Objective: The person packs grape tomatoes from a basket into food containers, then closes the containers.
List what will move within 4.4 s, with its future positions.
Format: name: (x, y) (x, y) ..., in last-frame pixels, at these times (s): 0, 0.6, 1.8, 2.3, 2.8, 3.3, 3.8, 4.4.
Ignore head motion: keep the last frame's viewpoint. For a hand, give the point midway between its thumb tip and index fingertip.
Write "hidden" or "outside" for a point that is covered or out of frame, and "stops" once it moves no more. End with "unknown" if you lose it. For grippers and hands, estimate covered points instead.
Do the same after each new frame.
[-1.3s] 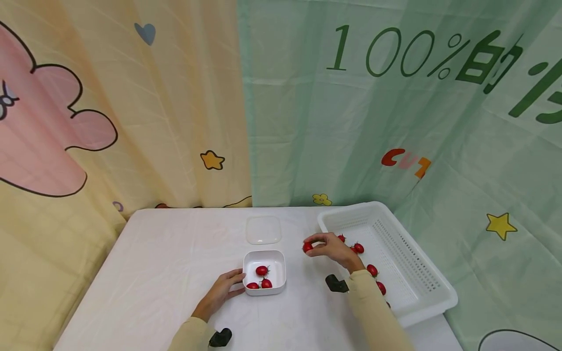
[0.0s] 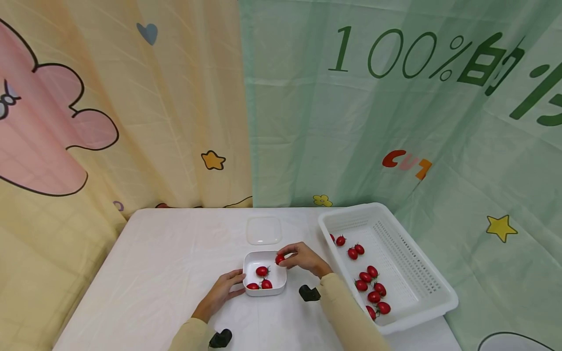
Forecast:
red grape tomato: (280, 259) (276, 274) stops
right hand: (275, 261) (275, 261) (314, 244) (329, 242) (341, 251) (353, 268) (356, 282) (348, 282)

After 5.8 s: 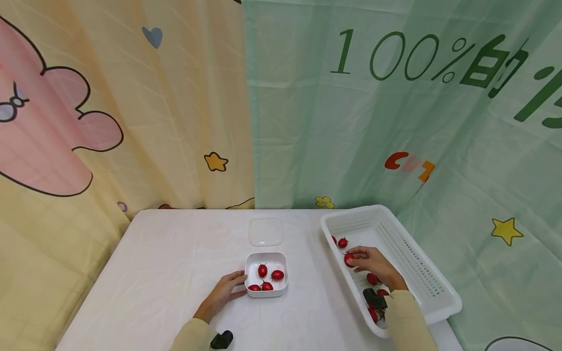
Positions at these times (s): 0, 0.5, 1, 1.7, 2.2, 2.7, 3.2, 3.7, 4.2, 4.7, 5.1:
red grape tomato: (350, 260) (341, 254) (325, 253) (301, 258) (288, 257) (282, 259) (271, 264) stops
right hand: (346, 258) (338, 252) (323, 252) (298, 257) (284, 256) (277, 258) (282, 255) (297, 249) (315, 245) (332, 245) (340, 251)

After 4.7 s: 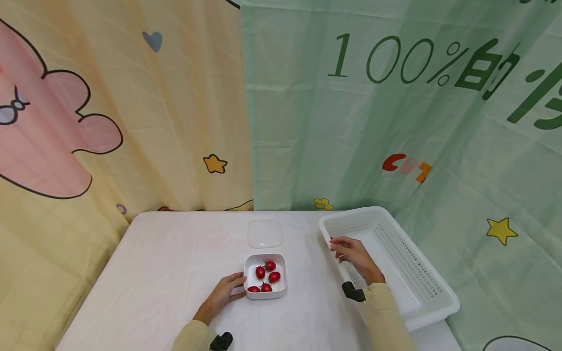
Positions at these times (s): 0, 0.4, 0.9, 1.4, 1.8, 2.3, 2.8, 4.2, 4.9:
red grape tomato: (373, 304) (373, 304) (373, 304) (373, 304) (371, 304) (369, 304) (368, 304) (358, 281) (349, 267)
right hand: (330, 246) (338, 252) (347, 267) (352, 282) (357, 292) (360, 301) (359, 306) (349, 282) (345, 266)

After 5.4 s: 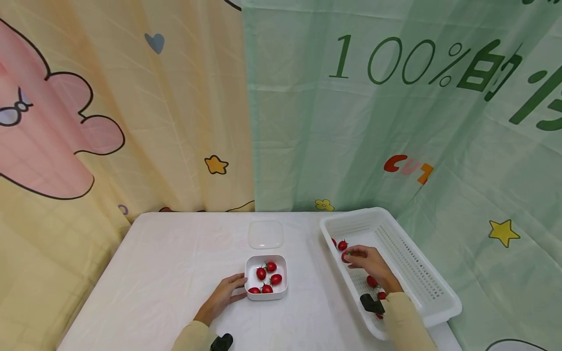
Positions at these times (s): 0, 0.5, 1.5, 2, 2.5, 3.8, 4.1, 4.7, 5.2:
red grape tomato: (346, 257) (338, 252) (305, 253) (288, 260) (271, 267) (261, 273) stops
right hand: (344, 257) (336, 251) (304, 252) (285, 257) (268, 266) (261, 270) (274, 261) (304, 245) (325, 247)

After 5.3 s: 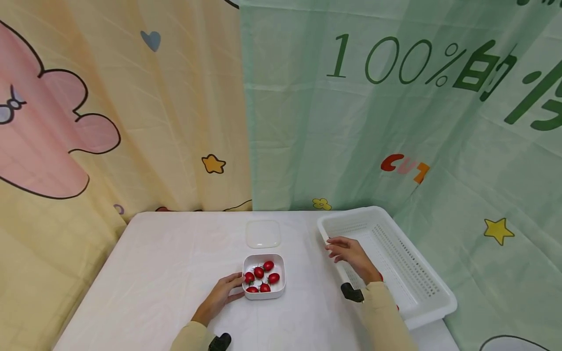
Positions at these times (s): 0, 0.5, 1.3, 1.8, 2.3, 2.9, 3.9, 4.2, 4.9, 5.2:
red grape tomato: (377, 312) (377, 312) (377, 312) (377, 312) (377, 312) (377, 312) (361, 298) (355, 288) (347, 265) (342, 257)
right hand: (327, 246) (344, 255) (365, 281) (366, 291) (360, 298) (357, 302) (355, 302) (352, 291) (345, 265) (340, 256)

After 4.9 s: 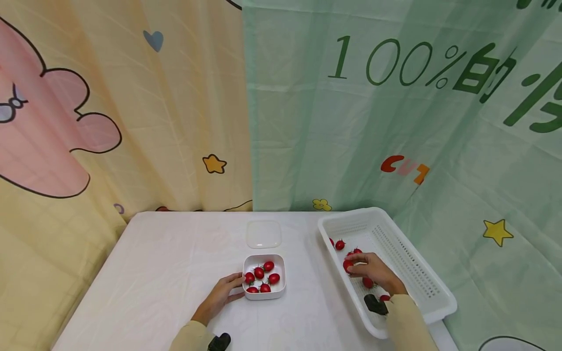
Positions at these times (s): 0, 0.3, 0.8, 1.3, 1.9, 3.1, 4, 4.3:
red grape tomato: (348, 265) (343, 256) (330, 250) (310, 251) (290, 255) (275, 277) stops
right hand: (345, 265) (340, 256) (326, 250) (307, 250) (285, 255) (278, 260) (303, 247) (315, 246)

